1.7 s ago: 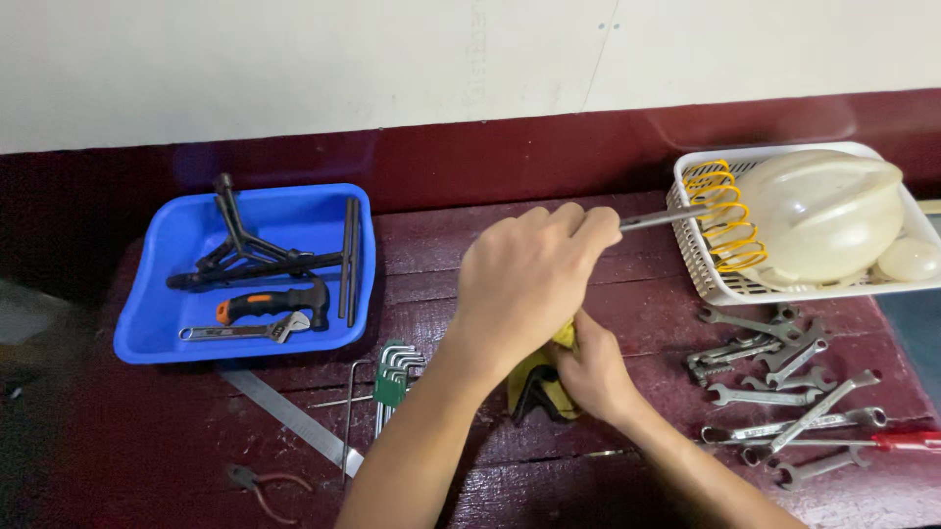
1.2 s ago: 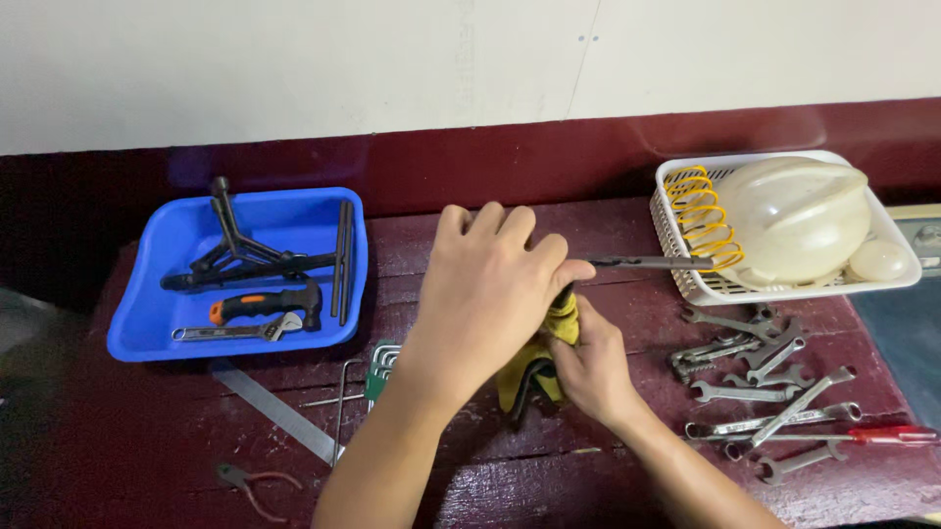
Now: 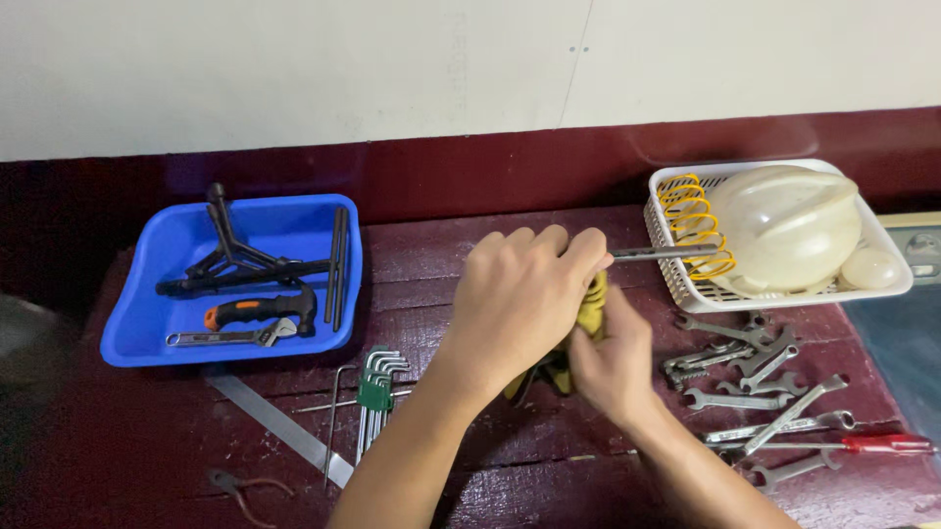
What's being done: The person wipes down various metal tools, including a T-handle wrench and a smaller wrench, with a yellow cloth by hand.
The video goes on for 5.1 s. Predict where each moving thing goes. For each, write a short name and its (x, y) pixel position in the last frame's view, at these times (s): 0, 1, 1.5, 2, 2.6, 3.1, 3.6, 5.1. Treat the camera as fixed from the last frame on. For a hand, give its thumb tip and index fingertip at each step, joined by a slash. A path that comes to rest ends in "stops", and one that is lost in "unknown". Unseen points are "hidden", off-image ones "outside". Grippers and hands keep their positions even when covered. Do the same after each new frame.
T-handle wrench: (600, 260) (582, 257) (590, 261) (610, 268) (606, 283) (601, 288) (543, 266) (596, 268)
yellow cloth: (573, 335) (642, 273) (606, 295) (597, 349) (584, 348) (584, 348) (522, 388) (558, 365)
left hand: (594, 266)/(575, 263) (574, 268)/(555, 263) (583, 272)/(575, 258) (593, 276)/(577, 271) (593, 293)/(580, 289) (590, 298)/(577, 289) (551, 263)/(521, 269) (594, 271)/(565, 281)
right hand: (576, 316)/(580, 294) (670, 283)/(655, 215) (648, 309)/(629, 250) (610, 307)/(609, 274) (581, 325)/(574, 298) (567, 331)/(567, 306) (533, 357)/(538, 343) (544, 337)/(549, 316)

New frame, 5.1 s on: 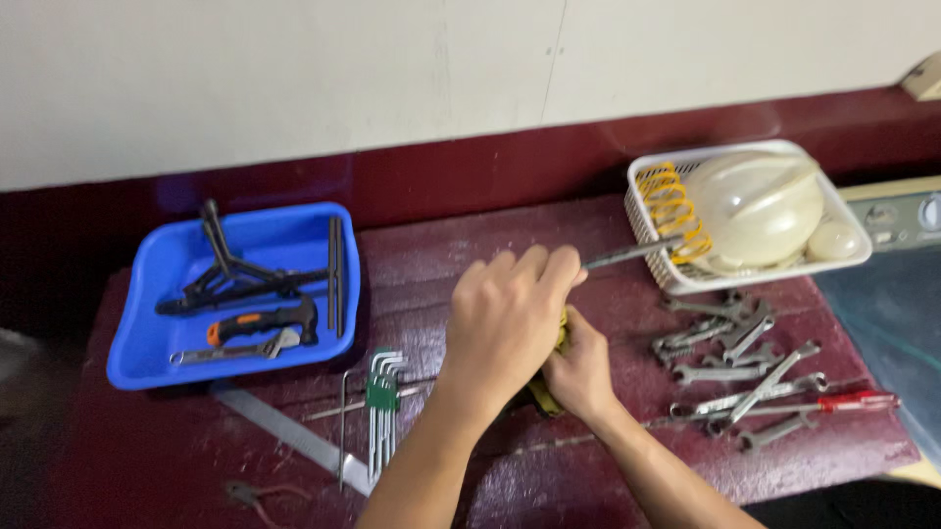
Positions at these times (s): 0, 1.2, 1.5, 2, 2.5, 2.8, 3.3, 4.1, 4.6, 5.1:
T-handle wrench: (581, 269) (496, 318) (536, 353) (687, 336) (601, 359) (461, 324) (257, 263) (273, 280) (275, 283) (248, 309)
yellow cloth: (550, 360) (535, 392) (554, 364) (552, 356) stops
left hand: (579, 272)/(553, 282) (489, 309)/(470, 317) (528, 359)/(500, 366) (579, 390)/(552, 356) (471, 405)/(468, 396) (339, 380)/(334, 367) (184, 316)/(184, 303) (212, 303)/(213, 290) (208, 304)/(205, 287) (156, 318)/(152, 306)
right hand: (535, 334)/(538, 314) (537, 372)/(543, 346) (544, 387)/(561, 305) (645, 333)/(640, 321) (566, 393)/(552, 341) (516, 392)/(506, 355) (335, 302)/(319, 239) (327, 294)/(337, 267) (330, 305)/(341, 263) (360, 347)/(381, 314)

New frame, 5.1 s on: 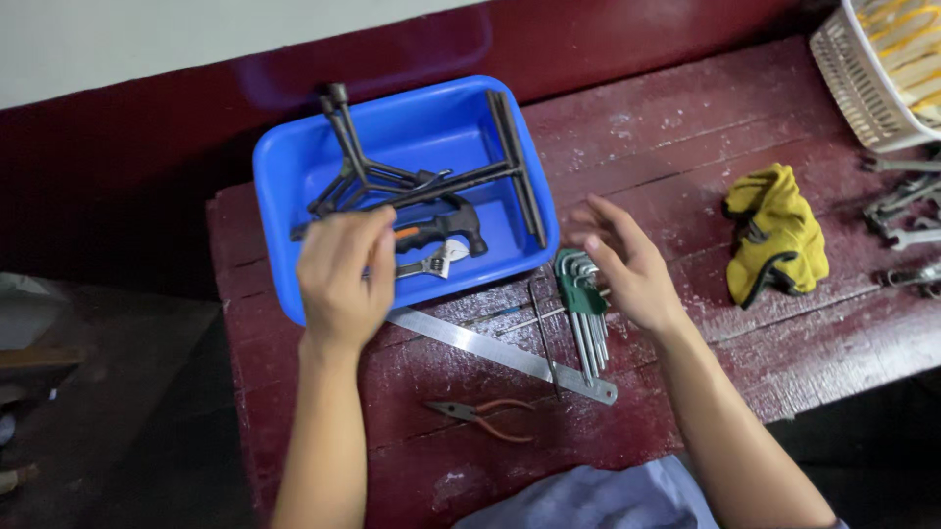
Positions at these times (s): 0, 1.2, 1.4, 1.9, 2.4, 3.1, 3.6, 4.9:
yellow cloth: (775, 235) (775, 235) (775, 235) (775, 235) (748, 245) (675, 249) (659, 255) outside
small shiny wrench: outside outside outside outside outside (847, 188) (794, 206) (794, 206)
red-handled screwdriver: outside outside outside outside outside (893, 207) (855, 237) (855, 237)
long offset ring wrench: (904, 231) (904, 231) (904, 231) (904, 231) (834, 240) (798, 254) (781, 247) (781, 247)
long offset ring wrench: (897, 247) (897, 247) (897, 247) (897, 247) (831, 265) (797, 270) (775, 266) (775, 266)
grey open-end wrench: outside outside outside outside outside outside outside (837, 225)
large dark open-end wrench: outside outside outside outside outside outside outside (839, 182)
grey open-end wrench: (915, 269) (915, 269) (915, 269) (915, 269) (850, 298) (885, 279) (879, 273) (879, 273)
grey open-end wrench: (805, 233) (805, 233) (805, 233) hidden hidden (649, 200) (635, 184) (635, 184)
grey open-end wrench: (851, 210) (851, 210) (851, 210) hidden hidden (913, 171) (907, 159) (907, 159)
bunch of dark metal wrenches: (900, 203) (900, 203) (900, 203) (900, 203) (815, 209) (754, 211) (757, 234) (757, 234)
left hand: (388, 229)/(388, 214) (552, 396)/(547, 378) (653, 375)/(649, 354) (905, 245)/(902, 191) (883, 248)/(883, 190) (798, 259)/(785, 208) (728, 285)/(703, 246) outside
right hand: (589, 241)/(592, 202) (658, 377)/(646, 325) (752, 358)/(751, 320) (903, 240)/(929, 185) (891, 239)/(904, 184) (895, 242)/(864, 184) (885, 246)/(913, 186) outside

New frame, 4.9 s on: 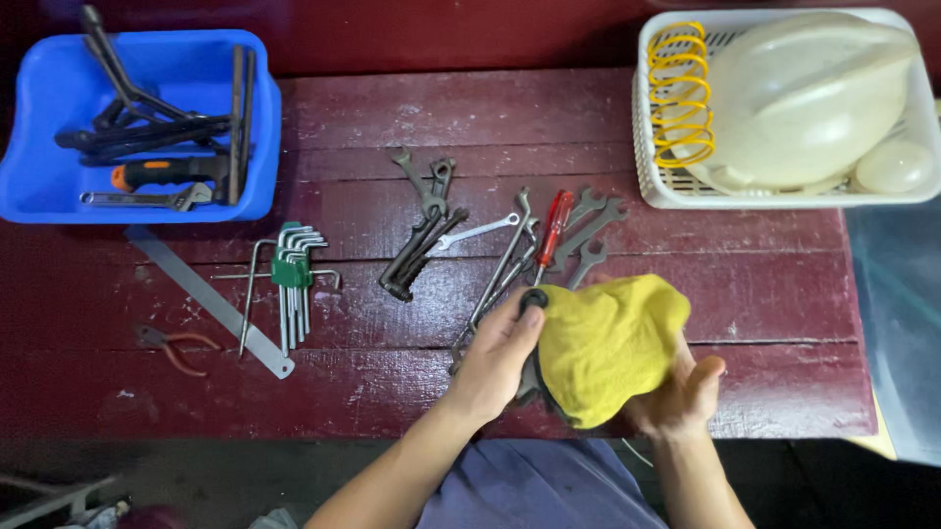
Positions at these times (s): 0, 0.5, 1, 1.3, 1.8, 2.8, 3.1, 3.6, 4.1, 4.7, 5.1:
yellow cloth: (606, 347) (620, 378) (660, 334) (646, 359) (591, 289) (451, 154) (441, 153) (442, 161) (423, 179) (428, 174) (437, 163)
small shiny wrench: (476, 231) (476, 231) (487, 224) (489, 247) (472, 193) (447, 140) (447, 143) (454, 137) (460, 143) (453, 144) (447, 141)
left hand: (540, 314)/(564, 305) (595, 325)/(592, 301) (469, 262)/(469, 231) (467, 269)/(471, 246) (460, 214)/(463, 205) (418, 133)/(450, 143) (420, 130)/(458, 143) (421, 125)/(455, 138) (428, 129)/(459, 143) (421, 125)/(458, 142) (419, 127)/(447, 122)
right hand: (714, 371)/(628, 293) (663, 376)/(603, 318) (716, 340)/(672, 277) (693, 347)/(653, 305) (610, 260)/(614, 221) (477, 158)/(478, 114) (480, 150)/(484, 109) (482, 155)/(479, 124) (469, 160)/(461, 139) (468, 158)/(460, 132) (476, 155)/(470, 128)

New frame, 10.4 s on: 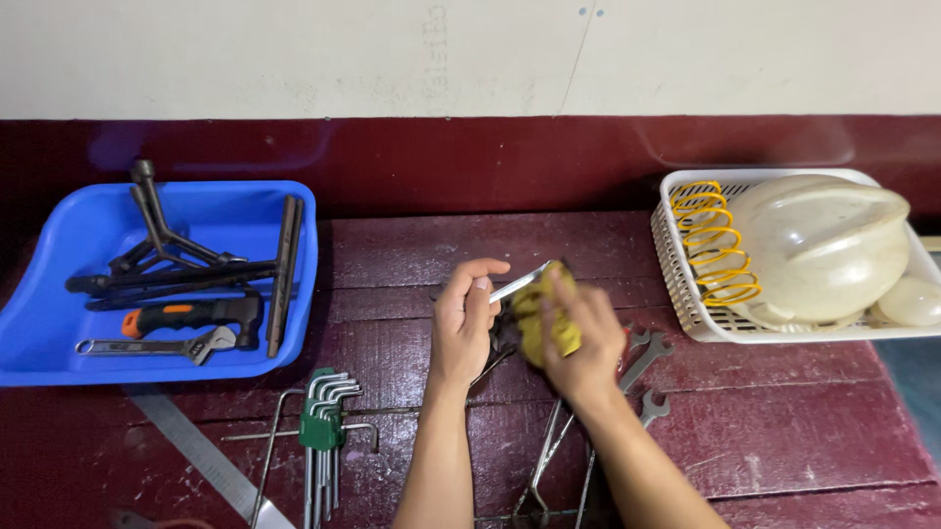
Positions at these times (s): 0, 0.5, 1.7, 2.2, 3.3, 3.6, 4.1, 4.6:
yellow cloth: (544, 316) (530, 324) (570, 323) (556, 306) (548, 296) (545, 298) (525, 315) (548, 301)
small shiny wrench: (513, 287) (512, 294) (551, 288) (522, 274) (514, 273) (514, 276) (540, 277) (517, 279)
left hand: (484, 279)/(504, 270) (492, 280)/(514, 272) (531, 299)/(529, 285) (489, 275)/(503, 289) stops
right hand: (543, 308)/(546, 276) (532, 311)/(528, 279) (591, 277)/(575, 271) (556, 294)/(565, 267) (546, 281)/(550, 256) (545, 283)/(549, 257) (527, 303)/(528, 274) (548, 286)/(551, 258)

